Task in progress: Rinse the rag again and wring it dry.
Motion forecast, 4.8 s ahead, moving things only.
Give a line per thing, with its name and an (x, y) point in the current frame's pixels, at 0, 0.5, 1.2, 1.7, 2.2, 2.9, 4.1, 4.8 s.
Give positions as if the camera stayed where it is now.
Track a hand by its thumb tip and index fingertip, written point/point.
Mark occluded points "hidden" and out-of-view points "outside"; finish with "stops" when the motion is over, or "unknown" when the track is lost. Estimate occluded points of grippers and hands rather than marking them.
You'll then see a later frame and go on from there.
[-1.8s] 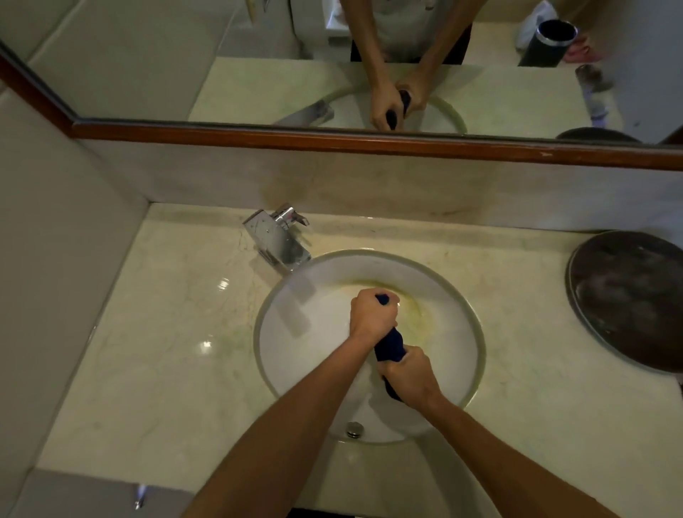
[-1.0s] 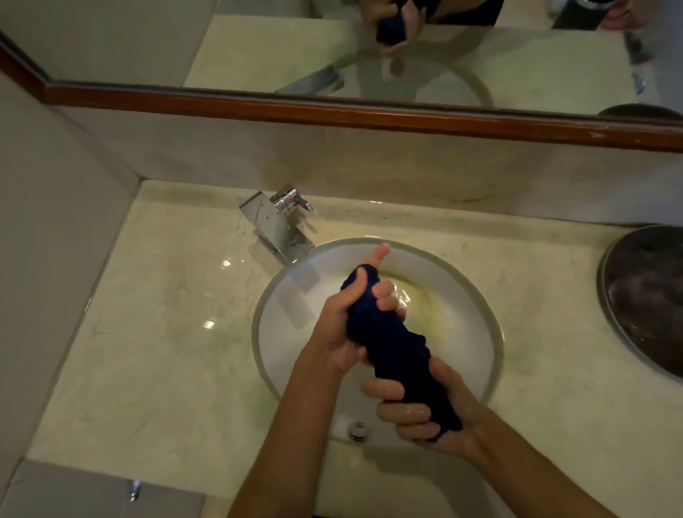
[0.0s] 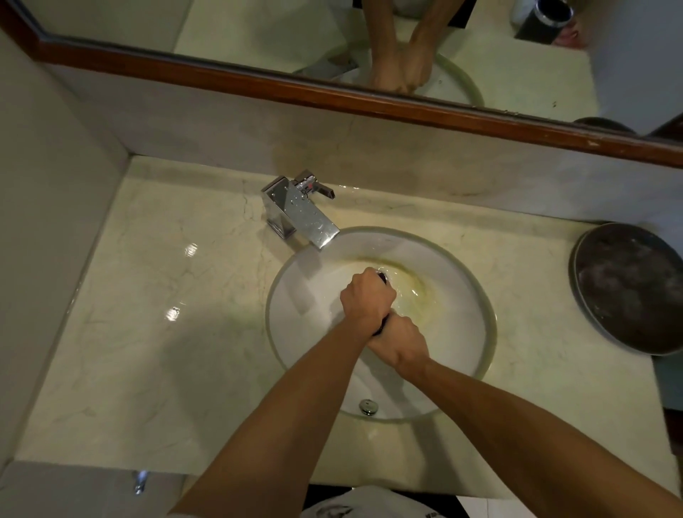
dark blue rag: (382, 320) (407, 276) (459, 277) (465, 305) (460, 313) (444, 320) (262, 325) (211, 309)
left hand: (385, 282)/(378, 286) (406, 256)/(404, 270) (441, 253)/(438, 261) (436, 286)/(430, 280) (434, 301)/(431, 279) (407, 320)/(397, 303) (234, 305)/(230, 296) (156, 280)/(169, 265)
right hand: (368, 332)/(378, 328) (410, 310)/(428, 283) (478, 277)/(467, 279) (494, 288)/(477, 283) (480, 298)/(487, 281) (472, 322)/(473, 303) (279, 320)/(290, 307) (232, 307)/(224, 302)

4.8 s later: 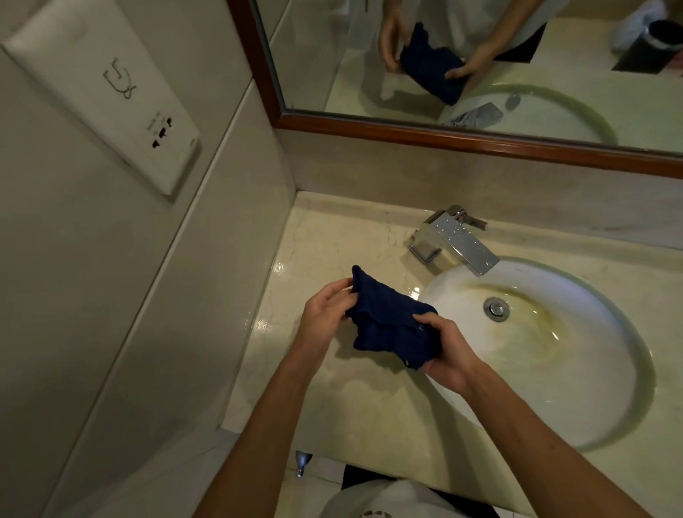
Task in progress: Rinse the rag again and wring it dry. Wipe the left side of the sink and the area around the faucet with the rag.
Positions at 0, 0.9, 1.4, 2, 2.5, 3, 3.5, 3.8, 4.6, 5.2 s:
dark blue rag: (392, 320) (441, 326) (421, 301) (341, 238) (338, 235) (325, 230) (388, 241) (373, 238) (305, 291) (318, 409)
left hand: (356, 292)/(357, 281) (418, 292)/(426, 288) (402, 274)/(420, 277) (326, 209)/(306, 179) (353, 220)/(333, 207) (340, 213)/(321, 200) (409, 224)/(402, 210) (387, 223)/(377, 207) (320, 280)/(301, 255) (333, 392)/(310, 361)
right hand: (409, 320)/(396, 315) (427, 326)/(417, 340) (434, 308)/(439, 268) (359, 204)/(384, 184) (425, 226)/(431, 215) stops

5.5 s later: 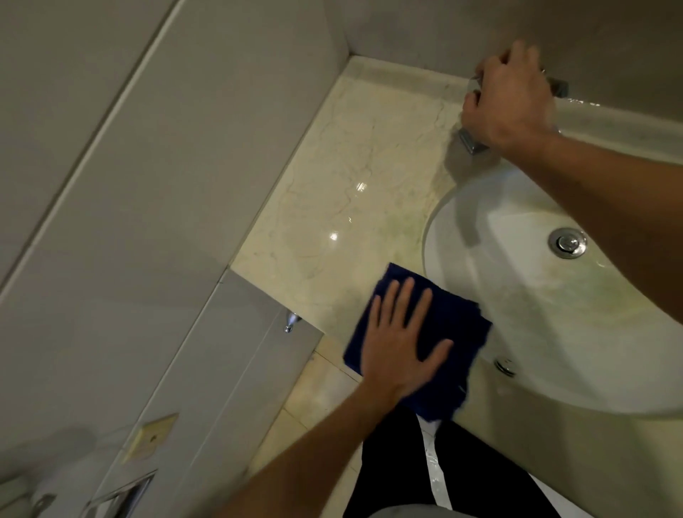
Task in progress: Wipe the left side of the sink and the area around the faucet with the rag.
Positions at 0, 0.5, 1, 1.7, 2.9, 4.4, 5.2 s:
dark blue rag: (419, 341) (367, 301) (401, 158) (369, 134) (356, 165) (411, 150) (415, 133)
left hand: (445, 336)/(424, 289) (383, 288)/(357, 251) (419, 144)/(401, 118) (388, 118)/(369, 95) (363, 148)/(348, 127) (426, 127)/(404, 108) (394, 163)/(397, 149)
right hand: (475, 90)/(495, 71) (477, 93)/(493, 76) (477, 95)/(490, 74) (474, 93)/(489, 74) (476, 93)/(486, 77) (477, 94)/(489, 79) (478, 92)/(488, 83)

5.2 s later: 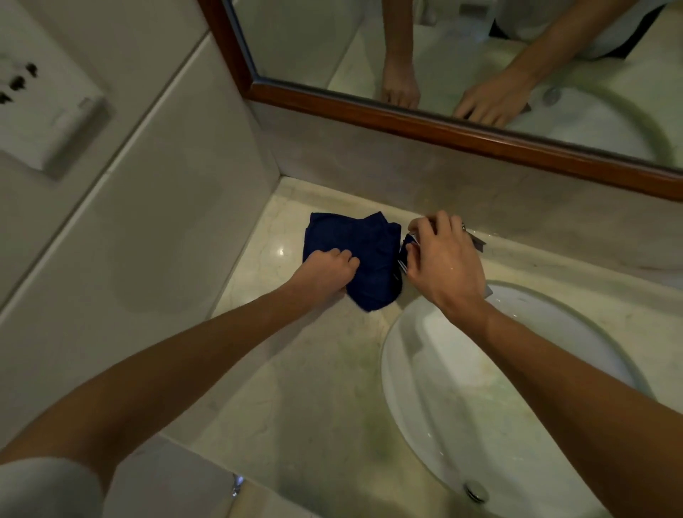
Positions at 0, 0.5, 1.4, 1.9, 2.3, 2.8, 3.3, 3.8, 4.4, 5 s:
dark blue rag: (354, 256) (352, 219) (386, 222) (410, 220) (417, 224) (471, 240) (464, 235) (579, 274) (478, 257) (492, 252)
left hand: (337, 285)/(339, 272) (355, 187)/(338, 197) (372, 229)/(365, 213) (401, 226)/(397, 207) (379, 271)/(373, 247) (382, 270)/(376, 249) (383, 271)/(378, 250) (377, 270)/(371, 250) stops
right hand: (414, 243)/(419, 232) (413, 245)/(419, 231) (415, 244)/(420, 231) (412, 242)/(420, 227) (495, 242)/(494, 229) (494, 266)/(506, 251) (461, 243)/(456, 226) (588, 279)/(593, 260) (464, 261)/(463, 243) (487, 252)/(485, 235)

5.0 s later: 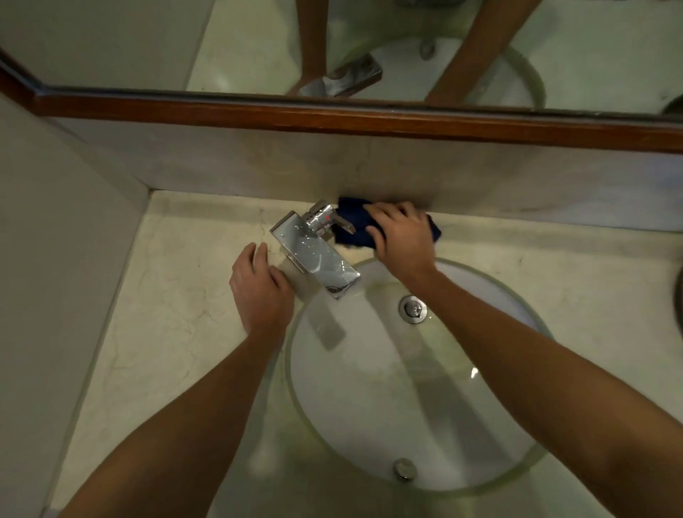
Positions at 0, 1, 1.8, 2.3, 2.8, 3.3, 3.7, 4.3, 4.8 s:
dark blue rag: (382, 224) (439, 240) (582, 269) (590, 288) (606, 345) (580, 516) outside outside outside
left hand: (269, 269)/(260, 249) (269, 271)/(261, 250) (380, 411)/(378, 388) (394, 417)/(388, 409) (395, 417)/(393, 418) (553, 476)/(523, 489) (548, 503)/(518, 458) (545, 517)/outside outside/(513, 514)
right hand: (373, 226)/(371, 209) (438, 246)/(440, 228) (580, 279)/(576, 257) (593, 296)/(585, 273) (606, 356)/(601, 332) (617, 502)/(603, 464) (602, 502)/(612, 507) outside (591, 509)/(577, 494)

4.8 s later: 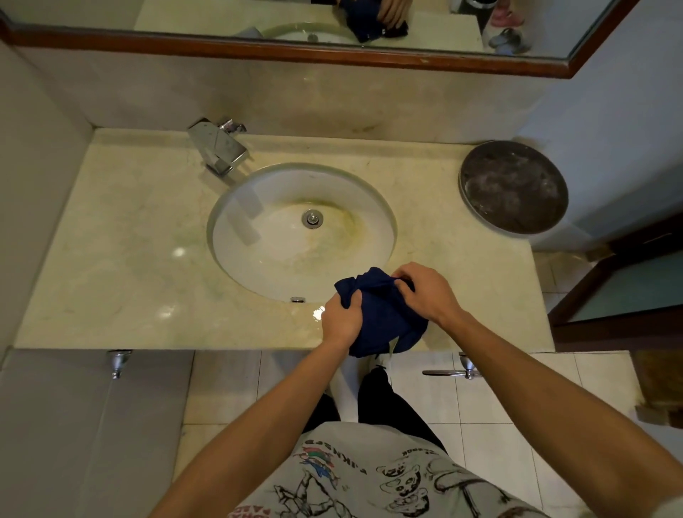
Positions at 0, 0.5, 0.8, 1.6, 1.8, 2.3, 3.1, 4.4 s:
dark blue rag: (379, 312) (373, 314) (380, 312) (367, 203) (364, 190) (340, 141) (376, 215) (401, 194)
left hand: (356, 291)/(357, 295) (356, 305)/(351, 301) (353, 288)/(363, 283) (382, 152)/(396, 151) (377, 139)/(392, 139) (356, 52)/(360, 58) (391, 247)/(380, 213) (372, 183)/(373, 187)
right hand: (398, 280)/(394, 279) (394, 286)/(383, 282) (378, 291)/(360, 265) (383, 245)/(371, 215) (378, 260)/(371, 249) (366, 231)/(353, 231) (368, 202)/(373, 207) (431, 177)/(429, 175)

